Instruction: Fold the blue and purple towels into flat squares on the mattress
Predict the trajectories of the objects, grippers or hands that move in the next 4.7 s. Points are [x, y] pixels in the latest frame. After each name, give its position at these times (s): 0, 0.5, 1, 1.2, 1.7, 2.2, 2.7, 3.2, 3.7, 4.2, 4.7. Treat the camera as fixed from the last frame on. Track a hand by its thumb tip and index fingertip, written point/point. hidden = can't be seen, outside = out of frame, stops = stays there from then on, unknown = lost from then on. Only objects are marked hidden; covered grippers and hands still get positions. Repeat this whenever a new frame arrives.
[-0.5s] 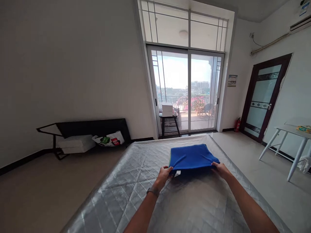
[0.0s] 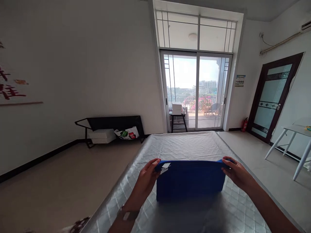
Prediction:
blue towel: [190, 180] [186, 151] [186, 178] [186, 187] stops
left hand: [159, 160]/[159, 159] [159, 147]/[158, 146] unknown
right hand: [221, 159]/[222, 157] [209, 141]/[212, 140] [211, 191]/[212, 190] [218, 200]/[217, 198] [197, 185]/[199, 174] [199, 181]/[200, 172] [198, 165]/[201, 159] stops

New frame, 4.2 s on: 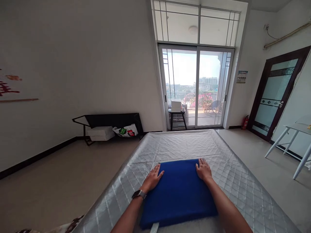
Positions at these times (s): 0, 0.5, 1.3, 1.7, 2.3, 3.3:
left hand: [162, 170]/[160, 164] [190, 171]/[190, 163] [164, 178]/[158, 171] [182, 184]/[179, 174] [170, 198]/[162, 186] [152, 204]/[147, 205]
right hand: [196, 163]/[199, 158] [196, 163]/[199, 158] [197, 184]/[199, 173] [197, 188]/[200, 176] [200, 187]/[202, 176] [208, 193]/[210, 187]

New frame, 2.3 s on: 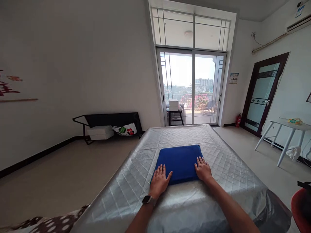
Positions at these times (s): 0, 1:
left hand: [171, 172]/[165, 165] [158, 175]/[154, 178]
right hand: [195, 163]/[197, 157] [201, 167]/[203, 164]

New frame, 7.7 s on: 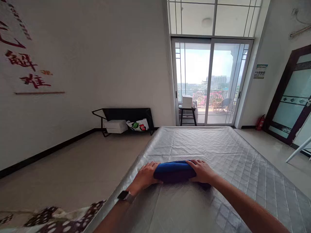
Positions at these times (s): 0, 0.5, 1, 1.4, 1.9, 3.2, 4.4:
pair of rolled blue towels: [175, 170] [175, 140] [178, 140] stops
purple towel: [176, 180] [172, 145] [174, 143] [189, 165] [208, 189] [201, 183] [197, 181]
left hand: [162, 179]/[161, 164] [156, 155]/[154, 152] [158, 156]/[157, 155] [157, 156]/[157, 155] [179, 169]/[181, 169] [214, 202]/[213, 201] [213, 198]/[211, 194]
right hand: [190, 182]/[185, 160] [184, 145]/[183, 136] [188, 145]/[187, 139] [194, 161]/[192, 162] [226, 201]/[217, 184] unknown

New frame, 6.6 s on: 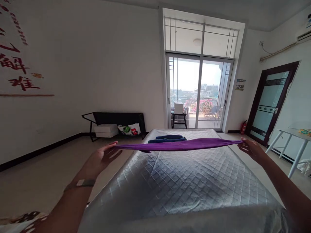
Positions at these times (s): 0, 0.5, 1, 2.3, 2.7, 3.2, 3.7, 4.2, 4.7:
purple towel: [179, 145] [182, 175] [181, 178] [179, 176] [181, 173] stops
left hand: [113, 146]/[115, 143] [124, 192]/[126, 190] [129, 173]/[128, 175] [142, 154]/[143, 154] [142, 153]/[144, 151] [152, 158]/[151, 154] [153, 157]/[150, 152] [152, 157]/[150, 152] [149, 154]/[149, 151]
right hand: [239, 138]/[240, 140] [237, 176]/[245, 186] [230, 169]/[229, 169] [215, 150]/[215, 151] [217, 151]/[215, 151] [213, 149]/[210, 148] [180, 158]/[181, 153] [214, 153]/[215, 149] [211, 154]/[213, 151]

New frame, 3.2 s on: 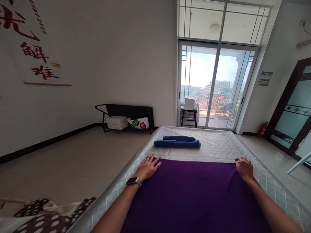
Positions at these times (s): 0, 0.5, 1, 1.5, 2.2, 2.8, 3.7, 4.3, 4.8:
left hand: [159, 164]/[158, 157] [160, 162]/[157, 155] [159, 162]/[156, 155] [155, 158]/[155, 153] [160, 166]/[157, 157] [160, 165]/[156, 157] [150, 157]/[151, 158] [153, 155]/[157, 152] [158, 167]/[156, 158]
right hand: [238, 161]/[233, 159] [194, 169]/[195, 162] [240, 167]/[238, 161] [235, 167]/[235, 162] [213, 170]/[213, 162] [235, 167]/[236, 162] [239, 162]/[237, 164] [232, 160]/[230, 156] [223, 167]/[222, 160]

